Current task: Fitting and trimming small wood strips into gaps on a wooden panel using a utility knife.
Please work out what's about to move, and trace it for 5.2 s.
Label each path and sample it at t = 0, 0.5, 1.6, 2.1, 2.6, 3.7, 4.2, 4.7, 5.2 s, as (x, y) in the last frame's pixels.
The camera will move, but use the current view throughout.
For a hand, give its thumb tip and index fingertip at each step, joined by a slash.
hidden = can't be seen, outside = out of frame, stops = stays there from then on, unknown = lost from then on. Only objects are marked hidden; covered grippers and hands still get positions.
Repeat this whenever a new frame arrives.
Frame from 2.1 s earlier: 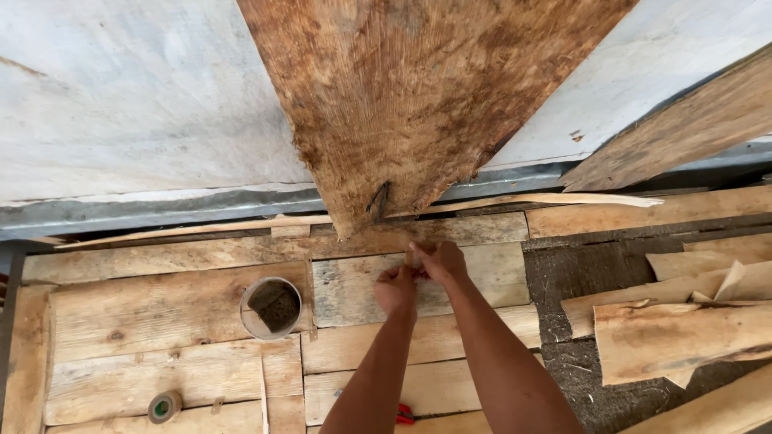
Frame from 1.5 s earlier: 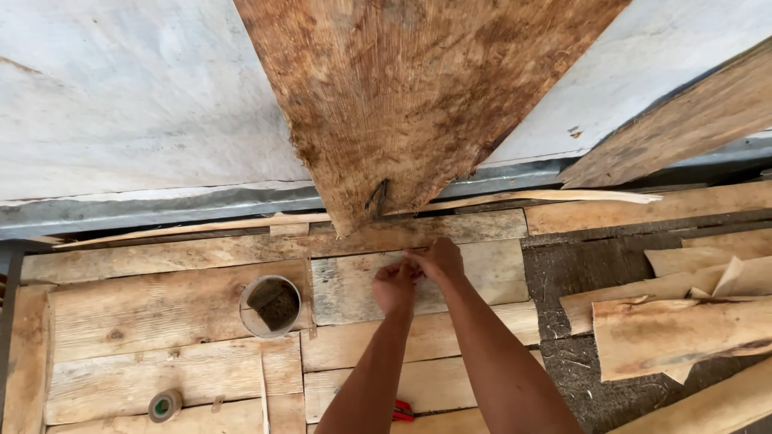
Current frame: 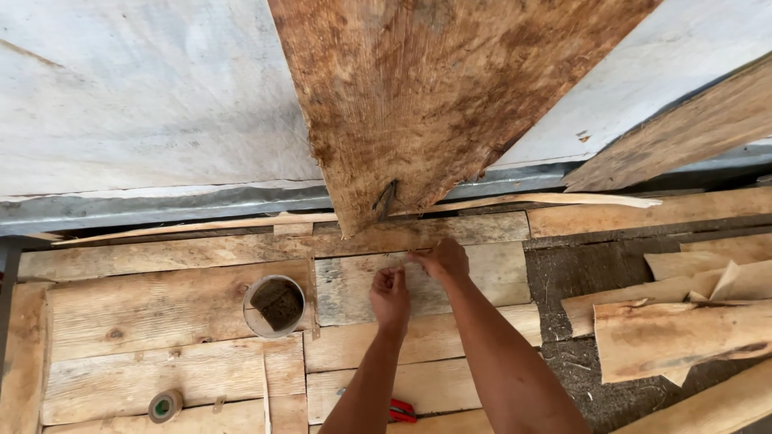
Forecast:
small piece of brown tape: (396, 270) (399, 269) (399, 273) (403, 276) (410, 298) (423, 314) (416, 317) stops
left hand: (400, 269)/(403, 274) (403, 273)/(405, 279) (402, 270)/(403, 277) (405, 275)/(408, 280) (400, 299)/(403, 303) (391, 347)/(400, 319) stops
right hand: (406, 258)/(432, 272) (407, 253)/(426, 268) (410, 245)/(429, 269) (422, 248)/(431, 264) (422, 289)/(416, 286) (422, 309)/(425, 309) (419, 312)/(425, 317) (415, 315)/(421, 315) (415, 311)/(422, 304)

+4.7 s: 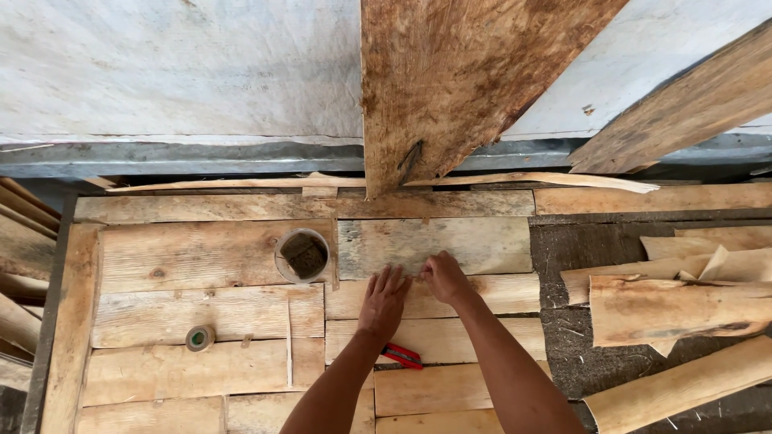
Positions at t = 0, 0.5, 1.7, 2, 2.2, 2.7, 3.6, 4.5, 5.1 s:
right hand: (422, 275)/(427, 276) (422, 273)/(429, 267) (424, 274)/(428, 270) (426, 272)/(425, 268) (425, 273)/(425, 269) (424, 274)/(424, 269) (422, 268)/(435, 263) (416, 280)/(437, 255) (416, 281)/(434, 255)

